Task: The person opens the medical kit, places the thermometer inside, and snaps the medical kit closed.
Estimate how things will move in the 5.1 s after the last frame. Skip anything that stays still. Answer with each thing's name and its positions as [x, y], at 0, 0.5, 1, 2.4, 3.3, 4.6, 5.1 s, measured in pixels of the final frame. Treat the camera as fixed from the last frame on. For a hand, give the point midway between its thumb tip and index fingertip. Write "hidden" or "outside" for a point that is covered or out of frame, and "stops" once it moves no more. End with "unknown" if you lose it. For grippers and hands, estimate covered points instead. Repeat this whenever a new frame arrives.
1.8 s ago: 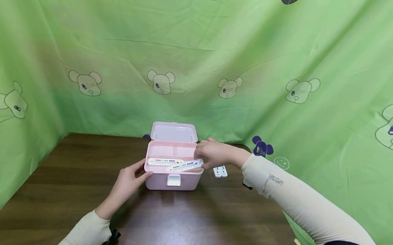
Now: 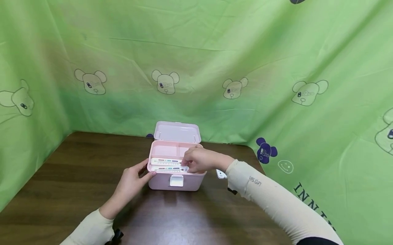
thermometer in white case: [224, 175] [224, 175] [224, 175] [224, 175] [224, 175] [225, 165] [225, 164]
right hand: [197, 168] [195, 169] [195, 170] [226, 155] [239, 159] [237, 168] [237, 171]

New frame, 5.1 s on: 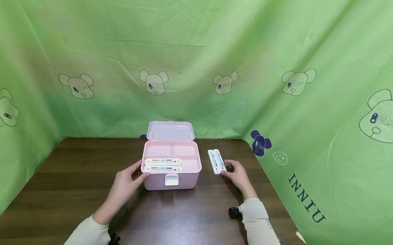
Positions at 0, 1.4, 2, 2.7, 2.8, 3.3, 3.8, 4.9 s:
thermometer in white case: [219, 161] [222, 161] [226, 158] [226, 149] [226, 148] [215, 148] [209, 148] [192, 159]
right hand: [233, 166] [239, 169] [244, 166] [245, 158] [245, 156] [237, 152] [232, 150] [216, 155]

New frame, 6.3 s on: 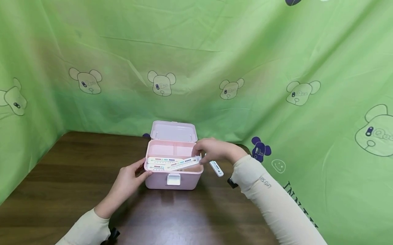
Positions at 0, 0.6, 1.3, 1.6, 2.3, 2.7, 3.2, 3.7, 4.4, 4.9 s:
thermometer in white case: [183, 164] [175, 165] [169, 166] stops
right hand: [208, 160] [201, 162] [194, 167] [194, 169] [193, 166] [197, 160] [206, 156] [215, 155] [227, 155] [231, 157]

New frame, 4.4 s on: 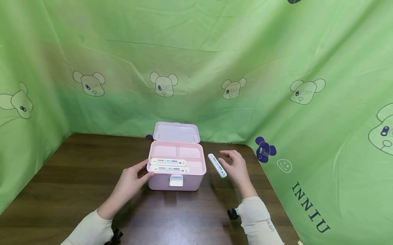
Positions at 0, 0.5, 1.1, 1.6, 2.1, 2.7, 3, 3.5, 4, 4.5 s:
thermometer in white case: [217, 165] [217, 165] [218, 166] [218, 165] [217, 164] [217, 164] [219, 164] [222, 161] [221, 156] [214, 155]
right hand: [230, 156] [234, 158] [234, 168] [231, 170] [231, 172] [234, 171] [237, 170] [241, 166] [241, 161] [236, 156]

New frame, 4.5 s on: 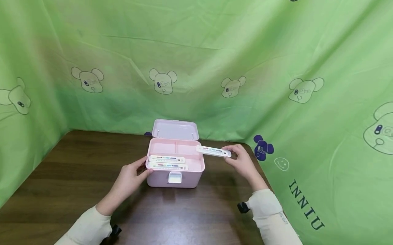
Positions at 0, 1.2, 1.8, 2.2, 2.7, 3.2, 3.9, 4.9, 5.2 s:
thermometer in white case: [214, 152] [196, 155] [190, 156] [186, 156] [180, 159] [171, 159] [168, 160] stops
right hand: [234, 154] [216, 153] [211, 155] [208, 154] [205, 157] [197, 158] stops

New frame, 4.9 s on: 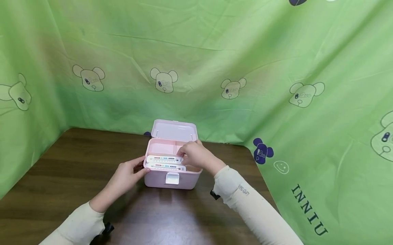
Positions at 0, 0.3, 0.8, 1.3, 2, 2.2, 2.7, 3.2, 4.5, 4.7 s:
left hand: [159, 163] [158, 162] [155, 161] [156, 155] [155, 142] [156, 139] [161, 135] [163, 134] stops
right hand: [191, 161] [192, 159] [192, 161] [194, 160] [206, 149] [209, 146] [211, 141] stops

